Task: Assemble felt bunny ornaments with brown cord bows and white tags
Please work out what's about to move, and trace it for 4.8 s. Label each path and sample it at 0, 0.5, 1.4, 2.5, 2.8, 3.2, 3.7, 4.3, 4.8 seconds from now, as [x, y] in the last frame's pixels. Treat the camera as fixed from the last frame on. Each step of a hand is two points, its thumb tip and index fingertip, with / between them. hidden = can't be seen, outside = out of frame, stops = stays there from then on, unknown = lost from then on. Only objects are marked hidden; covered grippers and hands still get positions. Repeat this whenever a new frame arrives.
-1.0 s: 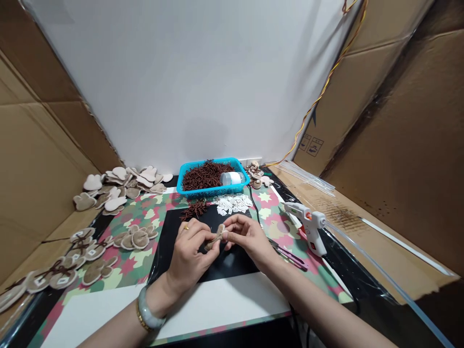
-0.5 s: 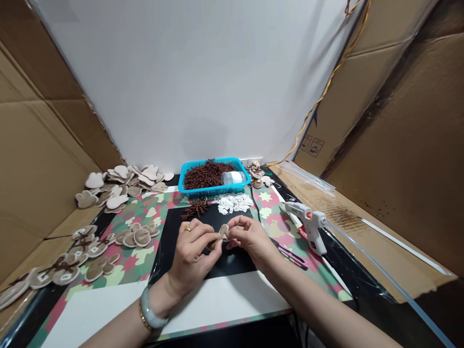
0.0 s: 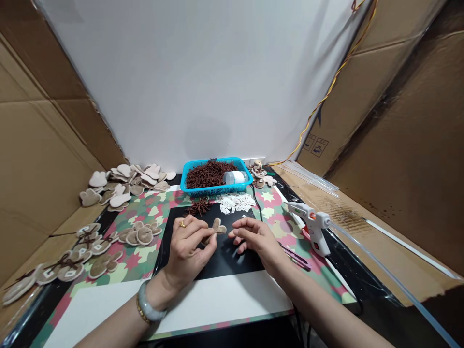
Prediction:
tan felt bunny: [217, 229] [215, 221] [242, 209] [244, 219] [238, 211] [241, 218] [243, 227] [235, 227] [226, 222]
left hand: [213, 232]/[217, 237] [211, 224]/[216, 228] [241, 205]/[243, 210] [239, 223]/[246, 225] [233, 211]/[236, 214] [234, 217]/[238, 219] [237, 226]/[242, 228] [234, 227]/[238, 230] [224, 228]/[229, 232]
right hand: [231, 230]/[233, 228] [241, 192]/[246, 189] [245, 218]/[242, 229] [243, 203]/[250, 209] [237, 223]/[242, 232] [237, 218]/[243, 224] [236, 216]/[243, 221] [242, 218]/[241, 227] [233, 212]/[236, 223]

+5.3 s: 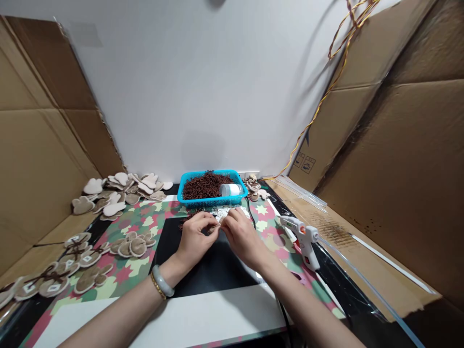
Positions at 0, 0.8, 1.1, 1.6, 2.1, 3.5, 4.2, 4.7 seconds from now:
tan felt bunny: [219, 225] [221, 230] [216, 225] [219, 226] [219, 230] [204, 236] [195, 240] [198, 241]
left hand: [217, 225]/[221, 227] [220, 233]/[221, 236] [220, 222]/[215, 218] [221, 223]/[216, 214] [221, 227]/[217, 215] [202, 234]/[205, 231] [190, 223]/[195, 227] [201, 241]/[203, 240]
right hand: [226, 221]/[224, 232] [224, 225]/[224, 229] [222, 220]/[221, 225] [222, 221]/[221, 224] [223, 216]/[220, 222] [203, 238]/[209, 240] [195, 249]/[201, 247] [201, 237]/[204, 239]

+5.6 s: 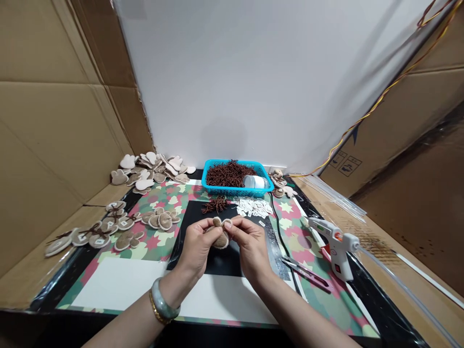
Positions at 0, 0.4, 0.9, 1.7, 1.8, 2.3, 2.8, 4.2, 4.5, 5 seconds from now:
tan felt bunny: [221, 234] [221, 232] [217, 234] [219, 235] [219, 235] [221, 229] [215, 228] [168, 242] stops
left hand: [227, 226]/[222, 231] [227, 228]/[226, 229] [228, 232]/[222, 239] [226, 229]/[224, 240] [224, 227]/[222, 240] [222, 225]/[225, 230] [216, 217]/[217, 221] [162, 238]/[171, 228] [158, 243]/[162, 222] [139, 254]/[147, 242]
right hand: [226, 224]/[227, 231] [227, 222]/[228, 232] [224, 223]/[223, 226] [222, 221]/[224, 227] [222, 220]/[224, 226] [228, 213]/[225, 223] [221, 219]/[220, 221] [216, 229]/[218, 235] [218, 231]/[219, 236] [220, 233]/[219, 235]

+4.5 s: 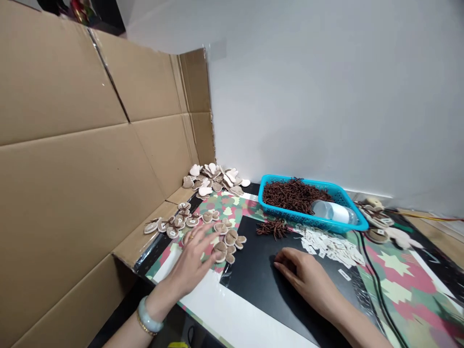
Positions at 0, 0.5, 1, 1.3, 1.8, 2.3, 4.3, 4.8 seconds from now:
tan felt bunny: [223, 252] [223, 252] [223, 252] [221, 251] [240, 241] [249, 248] [258, 238] [294, 242]
left hand: [216, 251]/[220, 232] [199, 255]/[206, 246] [210, 238]/[206, 237] [223, 254]/[225, 244] [253, 239]/[244, 235] [243, 249]/[238, 240] [270, 248]/[259, 242] [311, 251]/[303, 235]

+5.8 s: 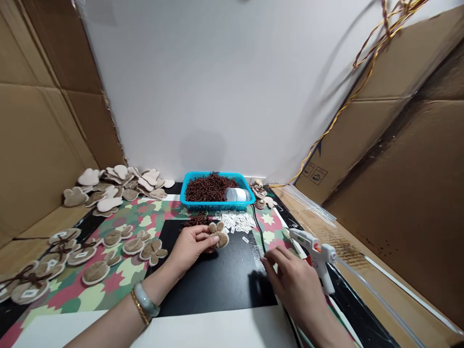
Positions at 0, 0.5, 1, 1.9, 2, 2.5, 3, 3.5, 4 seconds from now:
tan felt bunny: [219, 235] [221, 241] [224, 243] [218, 236] [217, 235] [213, 230] [206, 222] stops
white hot glue gun: [316, 254] [316, 254] [316, 254] [316, 254] [317, 255] [312, 247] [252, 238] [248, 247] [246, 248]
pink utility knife: [289, 293] [283, 290] [299, 264] [319, 232] stops
left hand: [223, 237]/[220, 233] [225, 242]/[223, 239] [227, 243]/[223, 240] [222, 237]/[218, 229] [221, 238]/[217, 228] [215, 230]/[215, 226] [208, 222]/[208, 224] [210, 223]/[209, 224] [212, 224]/[211, 225]
right hand: [266, 255]/[265, 262] [303, 289]/[291, 292] [389, 316]/[364, 289] unknown

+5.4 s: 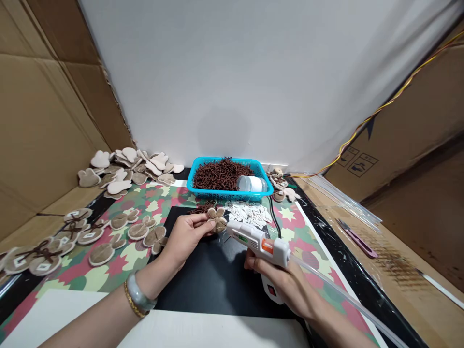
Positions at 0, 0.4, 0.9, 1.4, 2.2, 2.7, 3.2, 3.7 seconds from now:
white hot glue gun: [263, 250] [263, 249] [265, 248] [264, 268] [267, 277] stops
small white tag: [258, 235] [258, 235] [258, 235] [258, 235] [259, 236] [255, 226] [261, 231] [261, 231]
right hand: [251, 256]/[253, 263] [252, 259]/[253, 268] [254, 255]/[255, 271] [256, 273]/[265, 285] [268, 236]/[262, 238] [263, 235]/[258, 235] [257, 220]/[257, 224] [253, 220]/[250, 221]

